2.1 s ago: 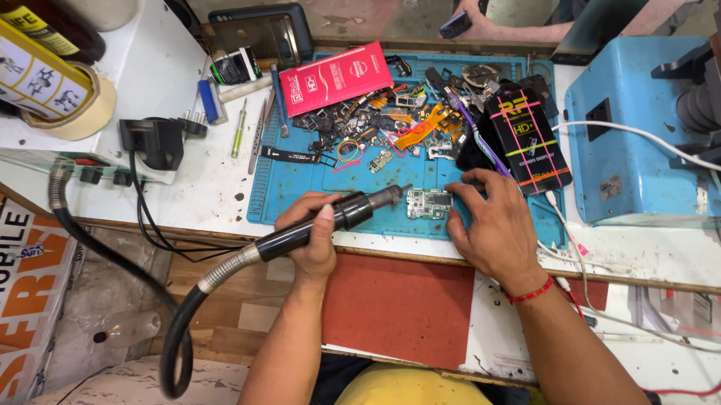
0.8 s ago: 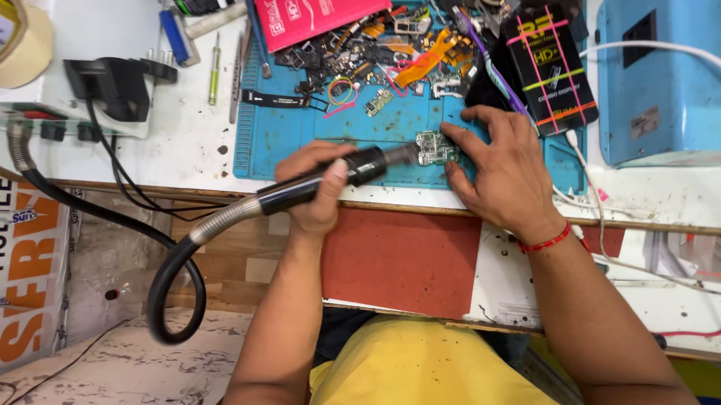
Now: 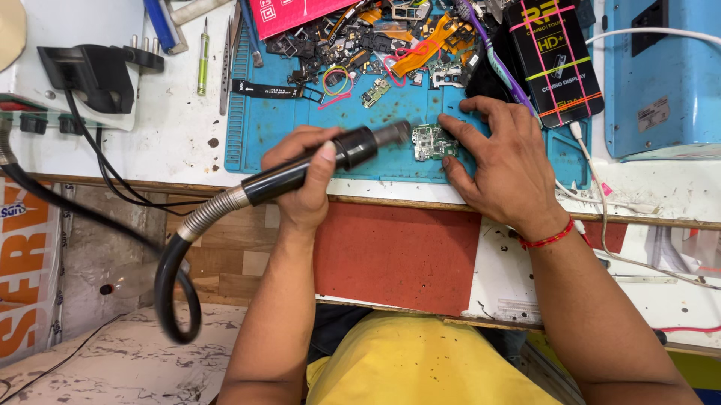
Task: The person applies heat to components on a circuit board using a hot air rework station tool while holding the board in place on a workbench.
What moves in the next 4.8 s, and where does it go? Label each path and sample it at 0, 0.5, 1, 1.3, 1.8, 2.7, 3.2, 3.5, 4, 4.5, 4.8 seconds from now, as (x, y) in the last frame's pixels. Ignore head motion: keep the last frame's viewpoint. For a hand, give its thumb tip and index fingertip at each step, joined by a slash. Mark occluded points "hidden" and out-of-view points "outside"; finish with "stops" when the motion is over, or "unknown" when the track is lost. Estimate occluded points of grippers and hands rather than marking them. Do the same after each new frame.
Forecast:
black hot air gun with hose: (315, 169) (322, 176) (325, 176) (320, 169) (328, 178) (317, 181) (314, 181) (312, 177) (317, 177) (311, 173) (317, 178)
left hand: (330, 147)/(335, 134) (342, 166)/(347, 147) (346, 167)/(352, 148) (340, 161)/(345, 143) (351, 169)/(354, 152) (335, 170)/(340, 151) (333, 163)/(338, 149) (333, 160)/(339, 148) (339, 164)/(342, 145) (335, 164)/(335, 143) (343, 170)/(343, 146)

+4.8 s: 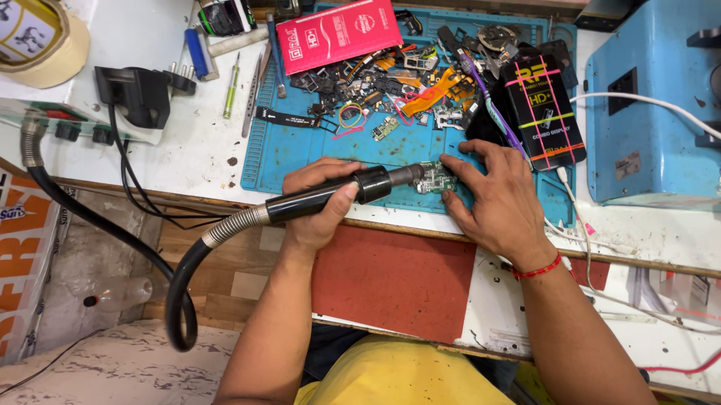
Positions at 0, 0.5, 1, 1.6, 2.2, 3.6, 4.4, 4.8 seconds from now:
black hot air gun with hose: (333, 195) (334, 194) (340, 203) (336, 201) (357, 181) (352, 187) stops
left hand: (358, 189)/(359, 169) (359, 190)/(360, 171) (360, 196)/(363, 177) (360, 197)/(360, 181) (380, 178)/(379, 165) (374, 184)/(379, 162) stops
right hand: (447, 195)/(446, 158) (445, 195)/(444, 158) (447, 196)/(447, 159) (453, 194)/(452, 156) (459, 187)/(458, 158) stops

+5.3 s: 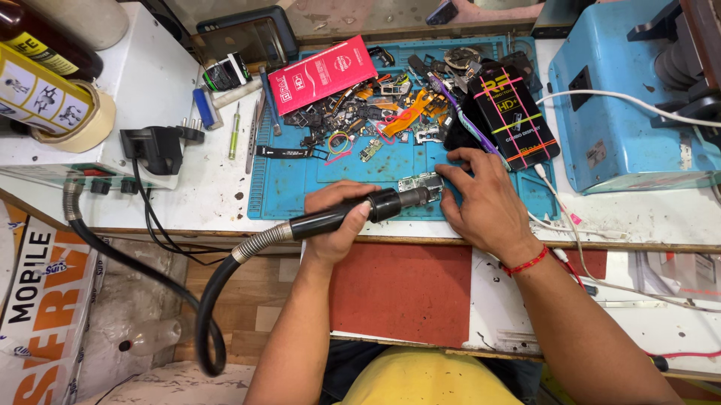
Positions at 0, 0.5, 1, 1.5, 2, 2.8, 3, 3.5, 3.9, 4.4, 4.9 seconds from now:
black hot air gun with hose: (349, 214) (351, 210) (345, 207) (343, 205) (344, 205) (345, 206) (341, 207) (325, 213) (325, 209) (305, 214) (313, 212)
left hand: (365, 202)/(368, 186) (367, 199)/(369, 183) (363, 198)/(367, 183) (364, 198)/(368, 182) (364, 198)/(368, 181) (360, 194)/(361, 179) (359, 199)/(364, 184) (343, 206)/(348, 188) (341, 201)/(347, 188) (317, 207)/(331, 191) (331, 200)/(338, 187)
right hand: (445, 193)/(440, 168) (444, 193)/(439, 168) (444, 192)/(438, 167) (443, 193)/(437, 168) (442, 191)/(437, 166) (442, 191)/(437, 166) (442, 191)/(437, 166) (434, 204)/(430, 167) (426, 202)/(425, 168) (424, 207)/(418, 172) (425, 200)/(421, 167)

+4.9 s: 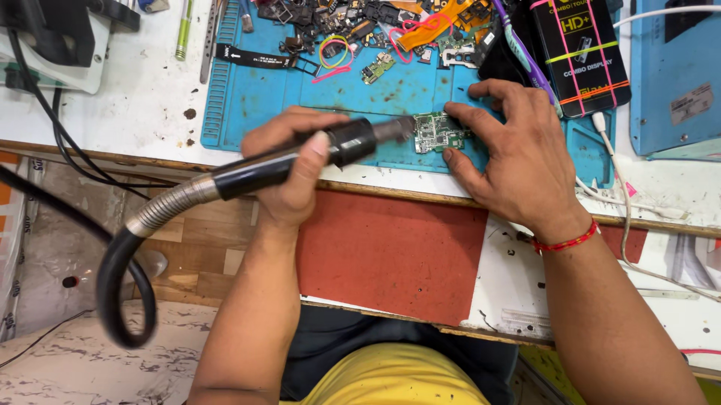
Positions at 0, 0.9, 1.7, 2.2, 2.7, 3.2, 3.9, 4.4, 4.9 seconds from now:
black hot air gun with hose: (302, 159) (301, 160) (316, 170) (313, 174) (319, 175) (316, 167) (317, 169) (320, 174) (289, 115)
left hand: (328, 145)/(338, 126) (327, 148)/(336, 127) (335, 156)/(345, 137) (333, 152)/(342, 132) (342, 155)/(348, 134) (340, 151)/(345, 128) (340, 153)/(344, 130) (345, 160)/(349, 140) (317, 97)/(339, 75)

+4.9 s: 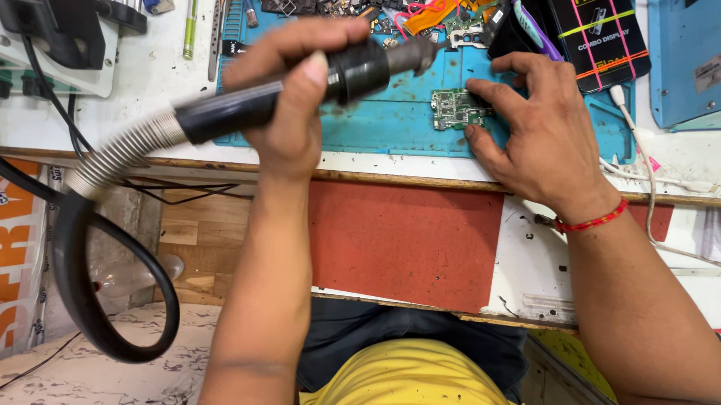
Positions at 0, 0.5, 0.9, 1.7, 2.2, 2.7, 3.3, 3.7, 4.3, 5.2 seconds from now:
black hot air gun with hose: (293, 92) (320, 94) (311, 70) (325, 89) (326, 86) (330, 87) (333, 89) (322, 86) (326, 89) (332, 81)
left hand: (322, 70)/(343, 48) (342, 60)/(353, 73) (328, 45)/(342, 59) (352, 67)/(362, 73) (352, 58)/(361, 69) (355, 67)/(365, 71) (358, 65)/(365, 70) (344, 62)/(355, 66) (352, 58)/(362, 66) (361, 63)/(372, 69)
right hand: (471, 132)/(473, 87) (473, 137)/(474, 89) (473, 139)/(473, 92) (475, 138)/(476, 91) (474, 139)/(475, 92) (474, 138)/(476, 92) (472, 138)/(474, 91) (470, 136)/(478, 88) (472, 135)/(480, 86) (489, 121)/(485, 84)

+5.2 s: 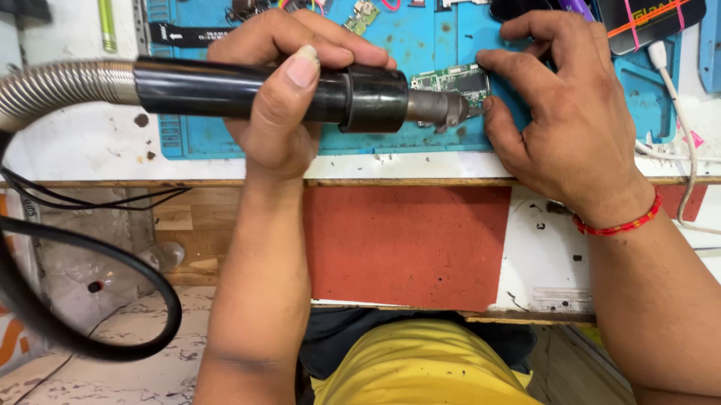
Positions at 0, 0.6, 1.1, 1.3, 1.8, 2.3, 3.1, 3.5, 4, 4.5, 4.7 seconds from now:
black hot air gun with hose: (284, 93) (295, 92) (294, 99) (298, 98) (283, 91) (245, 88) (249, 88) (255, 91) (263, 86) outside outside
left hand: (315, 69)/(337, 68) (318, 60)/(343, 59) (317, 62)/(340, 65) (322, 60)/(343, 63) (306, 60)/(333, 64) (245, 38)/(282, 60) (244, 50)/(279, 69) (266, 53)/(288, 70) (272, 53)/(292, 67) outside outside
right hand: (495, 108)/(487, 64) (490, 108)/(484, 62) (487, 112)/(481, 62) (485, 110)/(481, 61) (486, 108)/(482, 60) (463, 131)/(461, 61) (466, 119)/(467, 57) (468, 117)/(467, 57) (472, 117)/(471, 62) stops

